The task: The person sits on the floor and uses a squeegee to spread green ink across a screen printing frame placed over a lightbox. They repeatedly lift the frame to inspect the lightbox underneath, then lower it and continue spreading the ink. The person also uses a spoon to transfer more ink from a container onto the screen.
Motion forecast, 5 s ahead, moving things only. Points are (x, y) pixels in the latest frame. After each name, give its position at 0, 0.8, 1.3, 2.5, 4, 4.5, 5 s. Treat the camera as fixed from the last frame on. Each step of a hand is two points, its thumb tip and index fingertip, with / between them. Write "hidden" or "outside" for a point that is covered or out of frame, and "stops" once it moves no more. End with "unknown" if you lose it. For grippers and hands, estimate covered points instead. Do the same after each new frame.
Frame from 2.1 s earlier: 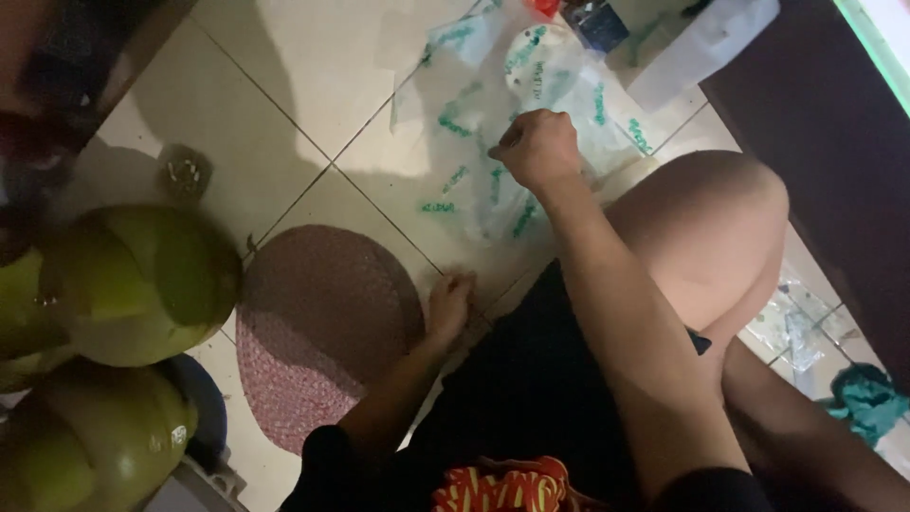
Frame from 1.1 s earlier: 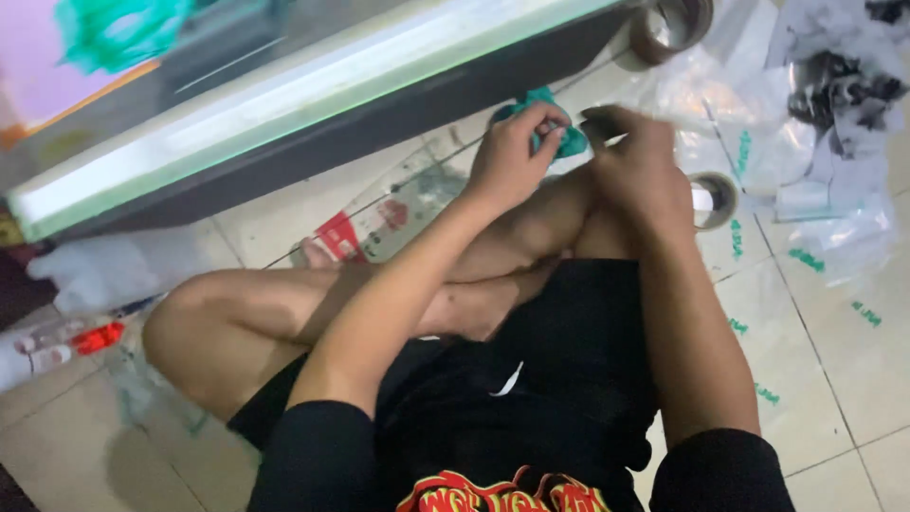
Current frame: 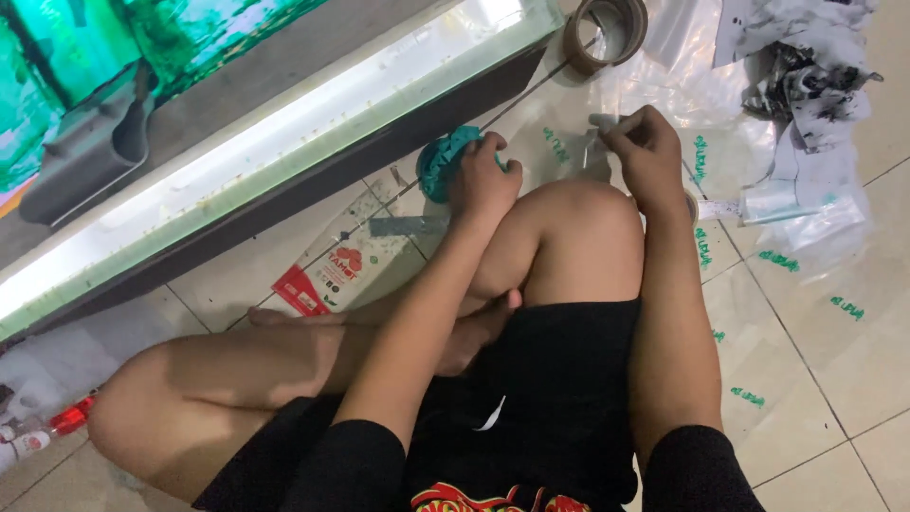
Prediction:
small clear plastic bag: hidden hidden (696, 109) (365, 315) (280, 389) (187, 290) (224, 270)
left hand: (511, 165)/(505, 149) (501, 157)/(494, 143) (504, 169)/(493, 157) (303, 340)/(303, 345) (201, 358)/(224, 353) (86, 293)/(86, 289) (70, 234)/outside
right hand: (602, 130)/(614, 134) (660, 135)/(679, 111) (692, 93)/(702, 84) (447, 229)/(445, 240) (276, 341)/(264, 318) (237, 239)/(248, 226) (247, 225)/(258, 213)

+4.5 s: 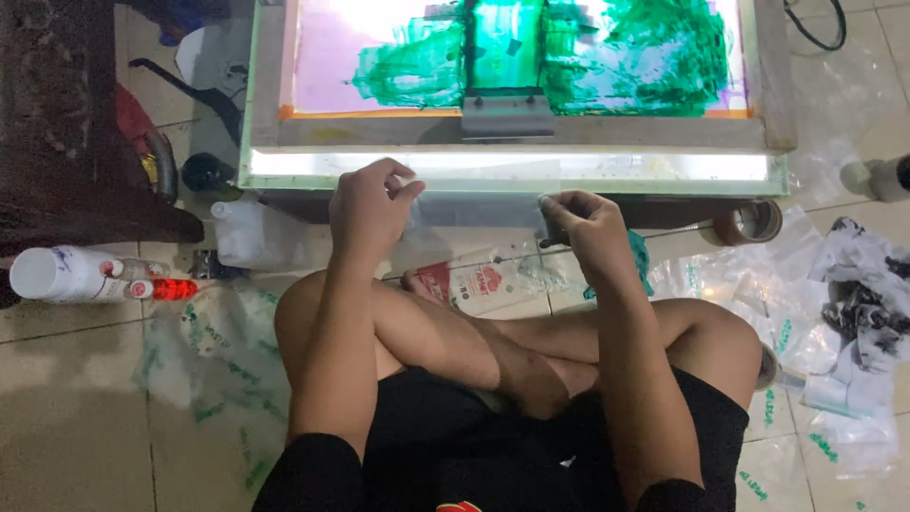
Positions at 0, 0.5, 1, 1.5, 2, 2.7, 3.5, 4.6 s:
wooden screen printing frame: (519, 64) (519, 64) (512, 59) (505, 0) outside outside outside outside
small clear plastic bag: (476, 220) (500, 222) (518, 212) (506, 112) (489, 109) (493, 74) (494, 77) (501, 55)
left hand: (420, 186)/(416, 184) (441, 148)/(430, 104) (455, 145)/(440, 114) (452, 18)/outside (449, 36)/(432, 29) outside outside outside
right hand: (540, 206)/(542, 203) (554, 201)/(563, 197) (572, 194)/(560, 191) (559, 92)/(555, 78) (501, 107)/(512, 70) (491, 90)/(510, 45) (473, 92)/(501, 50) (476, 103)/(501, 69)

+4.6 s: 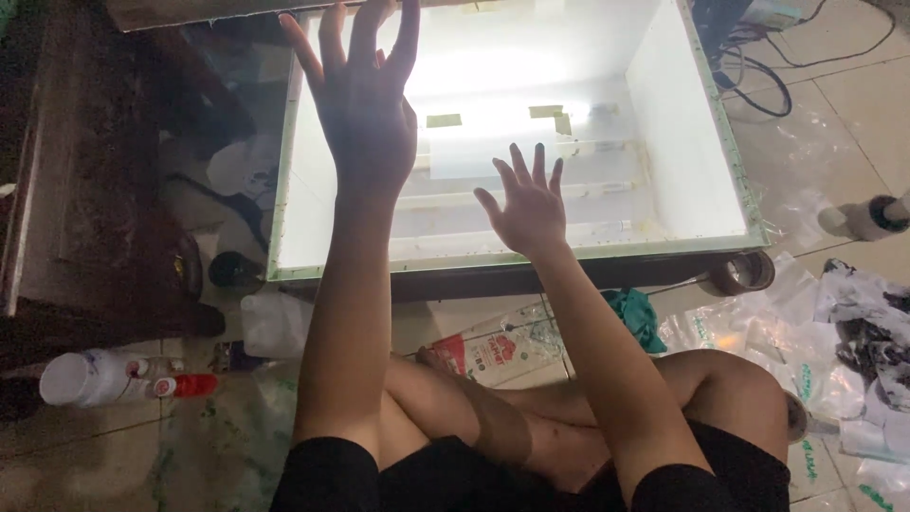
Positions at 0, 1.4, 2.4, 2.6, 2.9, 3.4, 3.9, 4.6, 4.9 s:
wooden screen printing frame: (256, 10) (525, 69) (504, 100) (500, 99) (487, 99) stops
grey squeegee: (508, 75) (508, 75) (471, 26) (462, 11) (466, 9) (476, 35) (478, 50) (485, 73) (481, 55)
left hand: (365, 48)/outside (421, 152)/(432, 134) (440, 217)/(440, 191) (454, 233)/(441, 199) (452, 226)/(445, 200) (470, 223)/(455, 199) (469, 223)/(458, 201) (468, 223)/(457, 203) (469, 225)/(454, 208)
right hand: (477, 190)/(495, 160) (574, 160)/(567, 156) (501, 60)/(495, 37) (487, 27)/(483, 15) (483, 9)/(481, 6) (504, 50)/(502, 30) (504, 60)/(497, 59) (513, 91)/(504, 86) (510, 69)/(501, 67)

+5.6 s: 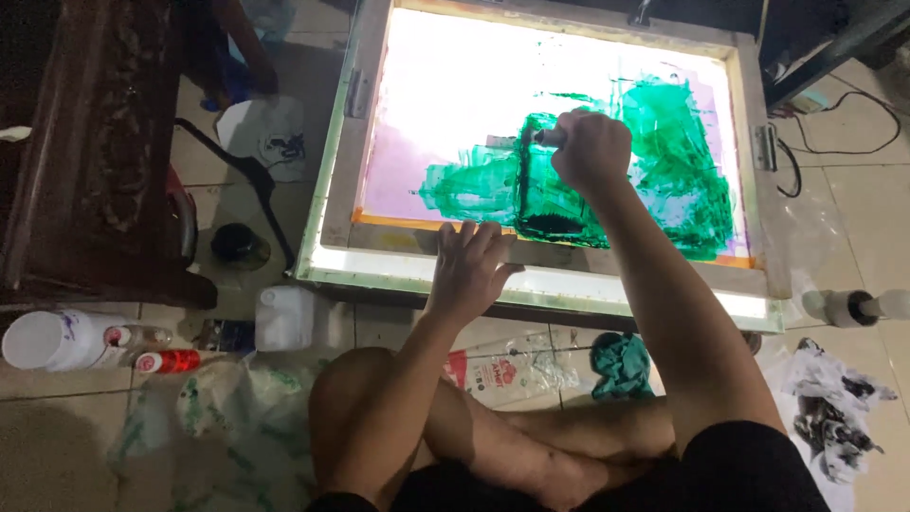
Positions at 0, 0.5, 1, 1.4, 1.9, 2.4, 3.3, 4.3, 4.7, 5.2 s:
grey squeegee: (564, 138) (565, 194) (570, 226) (578, 214) (559, 237) (562, 244) (559, 232) (559, 130) (576, 190) (564, 190)
left hand: (514, 267)/(511, 241) (514, 265)/(508, 244) (520, 268)/(504, 247) (522, 269)/(504, 250) (519, 268)/(507, 248) (521, 267)/(510, 244) (516, 266)/(511, 266) (500, 279)/(517, 258) stops
right hand: (567, 145)/(565, 146) (576, 206)/(558, 196) (586, 239)/(567, 222) (594, 228)/(579, 205) (576, 249)/(559, 231) (571, 252)/(559, 237) (565, 239)/(556, 228) (568, 138)/(570, 132) (587, 200)/(582, 199) (571, 200)/(566, 198)

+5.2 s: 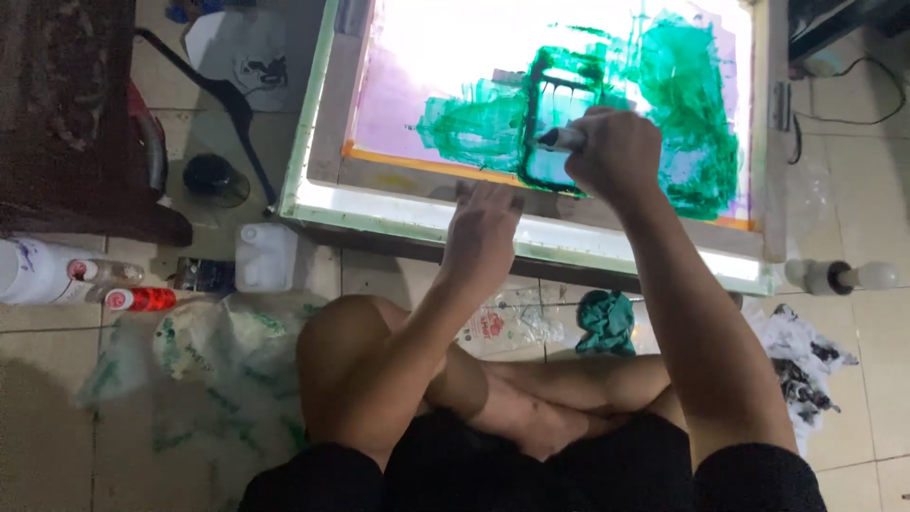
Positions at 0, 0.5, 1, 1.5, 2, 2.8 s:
grey squeegee: (573, 139) (571, 135) (567, 160) (563, 76) (583, 108) (567, 117)
left hand: (499, 227)/(520, 211) (507, 228)/(519, 214) (513, 233)/(517, 208) (521, 242)/(516, 207) stops
right hand: (580, 150)/(574, 148) (580, 149)/(569, 141) (571, 174)/(567, 164) (578, 87)/(576, 83) (599, 121)/(585, 112) (578, 126)/(565, 123)

